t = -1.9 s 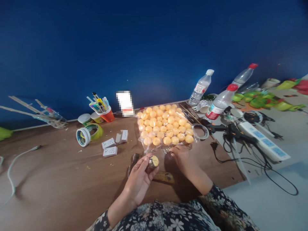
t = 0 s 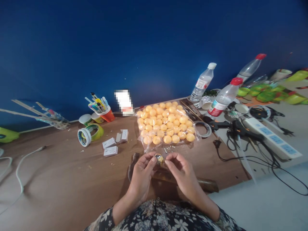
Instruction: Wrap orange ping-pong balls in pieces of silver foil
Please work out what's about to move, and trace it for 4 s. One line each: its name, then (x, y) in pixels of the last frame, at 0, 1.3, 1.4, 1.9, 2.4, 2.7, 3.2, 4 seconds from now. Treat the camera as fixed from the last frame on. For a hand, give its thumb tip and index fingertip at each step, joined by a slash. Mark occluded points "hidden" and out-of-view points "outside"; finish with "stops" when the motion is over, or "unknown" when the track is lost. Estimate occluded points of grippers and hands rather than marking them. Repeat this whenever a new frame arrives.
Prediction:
right hand: (166, 160)/(166, 162) (168, 164)/(168, 164) (169, 163)/(168, 164) (168, 163)/(169, 164) (168, 165)/(167, 166) (168, 164)/(166, 166) (169, 166)/(164, 166) (170, 167)/(163, 164)

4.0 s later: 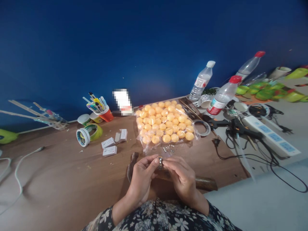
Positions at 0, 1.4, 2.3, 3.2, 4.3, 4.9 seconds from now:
right hand: (169, 167)/(161, 164) (162, 166)/(162, 155) (162, 166)/(160, 155) (160, 169)/(159, 155) (164, 164)/(163, 165) (162, 165)/(165, 165)

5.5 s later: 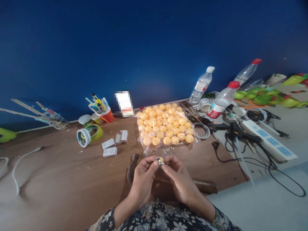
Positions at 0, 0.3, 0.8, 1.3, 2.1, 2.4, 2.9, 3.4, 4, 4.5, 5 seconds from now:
small yellow ball with silver pieces: (160, 161) (160, 161) (156, 162) (152, 162) (157, 163) (158, 161) (159, 160) (159, 159) stops
left hand: (158, 161)/(157, 159) (157, 159)/(158, 158) (152, 156)/(156, 157) (146, 155)/(155, 154) (154, 157)/(157, 154) (154, 157)/(156, 154) (154, 156)/(157, 152) (154, 157)/(157, 152) stops
right hand: (162, 165)/(166, 164) (163, 165)/(166, 163) (177, 153)/(176, 152) (175, 153)/(172, 156) (176, 153)/(173, 153) (170, 159)/(169, 158) (166, 163)/(166, 163) (167, 162)/(167, 163) (166, 165)/(167, 166) stops

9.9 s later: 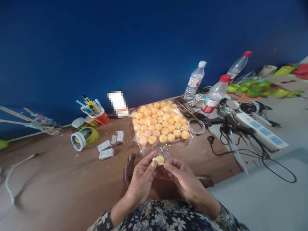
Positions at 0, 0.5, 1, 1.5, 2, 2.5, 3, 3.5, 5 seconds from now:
small yellow ball with silver pieces: (159, 160) (159, 161) (158, 159) (157, 160) (154, 158) (150, 160) (152, 160) (154, 161) (156, 163)
left hand: (157, 161)/(158, 151) (157, 162)/(157, 152) (155, 159)/(157, 151) (154, 159)/(159, 154) (150, 157)/(155, 156) (145, 157)/(152, 154) (146, 157)/(151, 152) (150, 157)/(152, 158) (153, 159)/(155, 157)
right hand: (165, 164)/(168, 170) (164, 165)/(167, 170) (166, 160)/(166, 164) (161, 165)/(160, 156) (172, 152)/(168, 147) (169, 150)/(166, 152) (164, 157)/(164, 158) (164, 161)/(163, 162) (165, 160)/(163, 161)

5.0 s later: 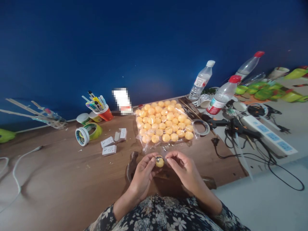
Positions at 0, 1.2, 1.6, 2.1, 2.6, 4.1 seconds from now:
right hand: (168, 159)/(166, 160) (165, 162)/(165, 165) (165, 163)/(166, 165) (165, 163)/(167, 167) (165, 162)/(169, 170) (163, 165)/(160, 161)

